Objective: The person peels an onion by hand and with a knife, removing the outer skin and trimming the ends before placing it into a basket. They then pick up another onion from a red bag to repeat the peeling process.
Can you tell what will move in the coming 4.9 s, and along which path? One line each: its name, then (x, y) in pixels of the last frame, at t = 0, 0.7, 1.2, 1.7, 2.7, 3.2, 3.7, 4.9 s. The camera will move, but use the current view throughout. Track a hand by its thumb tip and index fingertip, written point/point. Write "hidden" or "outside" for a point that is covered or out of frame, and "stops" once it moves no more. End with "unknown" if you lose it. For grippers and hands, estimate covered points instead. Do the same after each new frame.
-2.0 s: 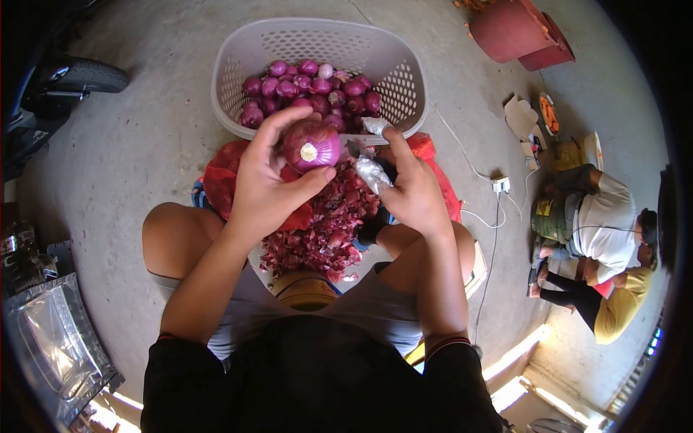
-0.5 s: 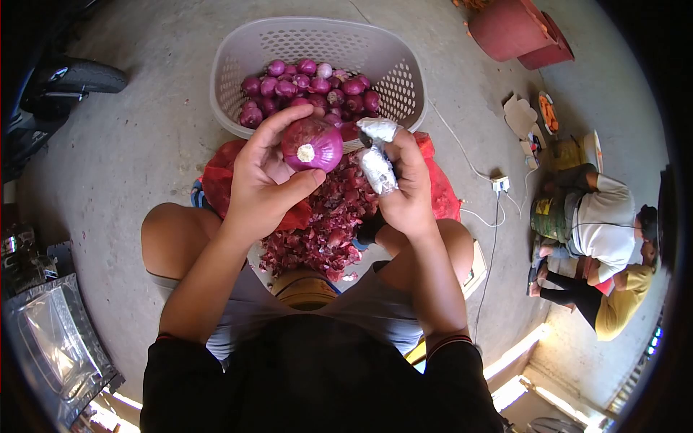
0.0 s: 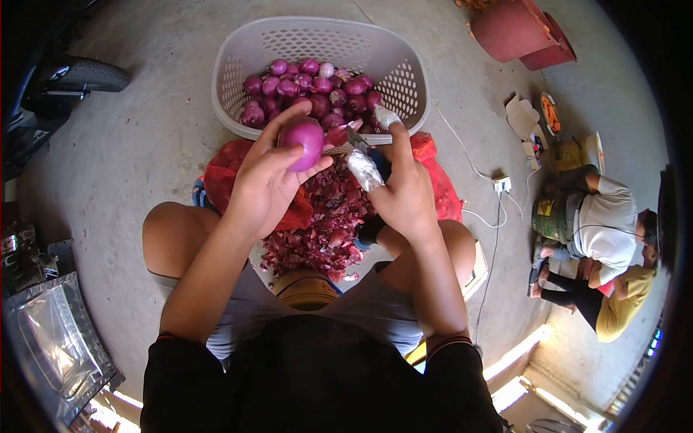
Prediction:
small knife with blue handle: (370, 154) (357, 175) (355, 170) (358, 169) (378, 178) (375, 183) (372, 176) (346, 176)
left hand: (292, 141)/(308, 109) (283, 131)/(314, 109) (281, 129)/(313, 110) (280, 129)/(313, 108) (314, 159)/(299, 115) (269, 119)/(301, 118) (275, 121)/(307, 121) (295, 150)/(296, 120)
right hand: (366, 172)/(387, 124) (338, 184)/(355, 134) (336, 180)/(342, 140) (336, 178)/(343, 139) (360, 186)/(369, 132) (361, 194)/(377, 152) (380, 190)/(376, 146) (335, 197)/(338, 150)

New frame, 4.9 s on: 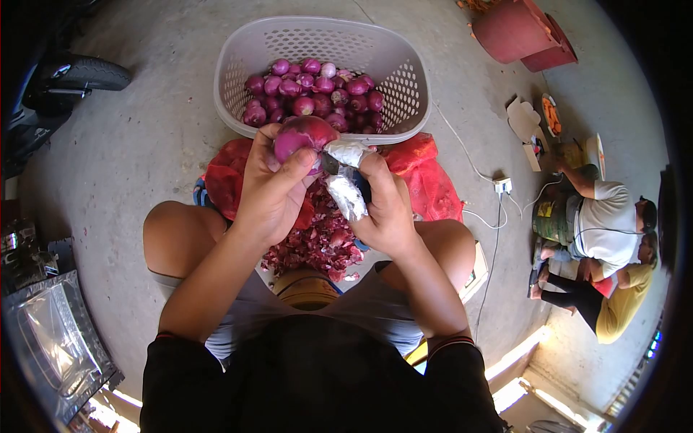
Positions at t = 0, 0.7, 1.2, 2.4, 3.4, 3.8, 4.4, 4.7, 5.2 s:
red onion: (304, 144) (304, 144) (312, 146) (315, 145) (297, 129) (307, 140) (319, 145) (327, 146) (322, 141)
small knife with blue handle: (349, 175) (350, 178) (361, 166) (365, 165) (371, 164) (362, 174) (369, 166) (378, 157) (368, 173)
left hand: (298, 149)/(298, 119) (295, 151)/(289, 126) (294, 148)/(297, 122) (298, 153)/(303, 122) (263, 123)/(303, 104) (307, 138)/(304, 103) (321, 156)/(314, 107) (323, 162)/(318, 107) (314, 149)/(309, 104)
right hand: (337, 196)/(341, 150) (330, 192)/(351, 140) (342, 175)/(355, 139) (341, 177)/(360, 138) (364, 181)/(380, 123) (349, 192)/(361, 141) (351, 181)/(358, 141) (360, 167)/(370, 127) (347, 186)/(360, 139)

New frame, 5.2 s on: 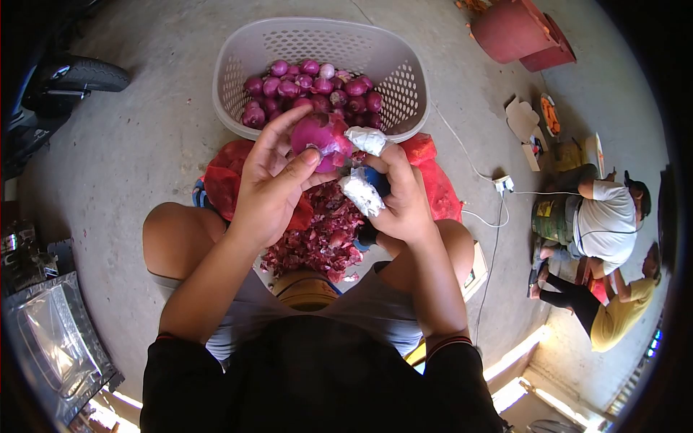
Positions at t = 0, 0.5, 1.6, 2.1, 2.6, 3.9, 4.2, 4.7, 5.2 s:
red onion: (321, 143) (322, 143) (319, 142) (319, 143) (308, 149) (308, 158) stops
small knife with blue handle: (366, 174) (367, 172) (377, 167) (368, 171) (380, 151) (357, 182) stops
left hand: (312, 151)/(307, 105) (314, 151)/(310, 107) (314, 154)/(306, 106) (317, 158)/(307, 105) (287, 150)/(305, 106) (274, 133)/(322, 129) (271, 129)/(317, 129) (275, 129)/(326, 134) (276, 132)/(325, 130)
right hand: (345, 187)/(358, 140) (349, 188)/(358, 144) (353, 178)/(370, 131) (347, 184)/(357, 140) (368, 160)/(374, 126) (338, 198)/(341, 165) (340, 205)/(345, 160) (336, 204)/(340, 161) (337, 201)/(339, 161)

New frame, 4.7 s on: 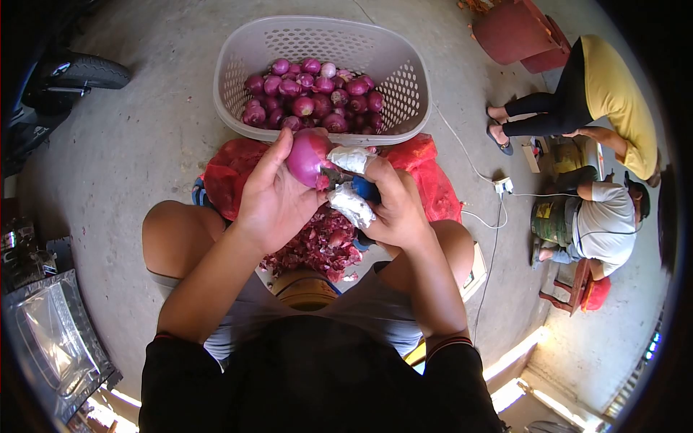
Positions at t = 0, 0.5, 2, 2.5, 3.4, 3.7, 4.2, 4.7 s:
red onion: (311, 158) (311, 158) (315, 158) (313, 159) (311, 162) (313, 165) (294, 154) (302, 163)
small knife with blue handle: (354, 184) (355, 182) (356, 181) (356, 182) (359, 182) (364, 171) (370, 168) (370, 169)
left hand: (278, 127)/(330, 133) (278, 131)/(328, 129) (293, 138)/(317, 125) (292, 139)/(317, 125) (289, 140)/(316, 125) (294, 147)/(315, 127) (259, 132)/(301, 114) (288, 137)/(324, 128)
right hand: (338, 204)/(343, 160) (339, 201)/(342, 160) (336, 202)/(348, 154) (337, 202)/(347, 155) (337, 202)/(345, 161) (344, 189)/(356, 151) (363, 189)/(364, 145) (366, 188)/(377, 141)

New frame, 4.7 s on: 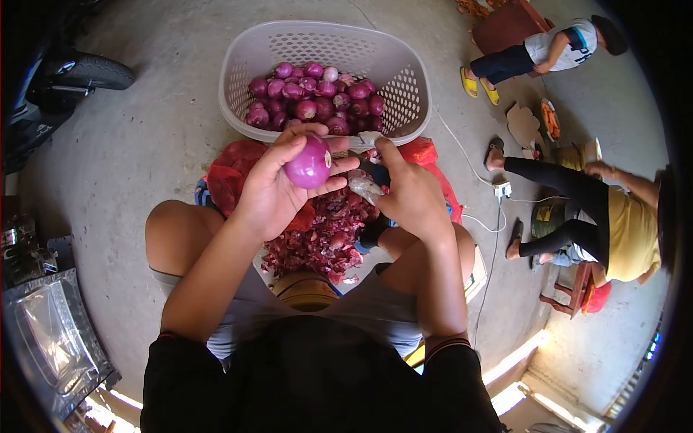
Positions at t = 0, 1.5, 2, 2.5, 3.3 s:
red onion: (307, 160) (340, 75) stops
small knife with blue handle: (371, 169) (357, 182) (352, 185) (354, 178) (358, 167)
left hand: (294, 136)/(328, 128) outside unknown
right hand: (368, 187)/(379, 141) (353, 202)/(358, 164) (348, 204)/(352, 168) unknown

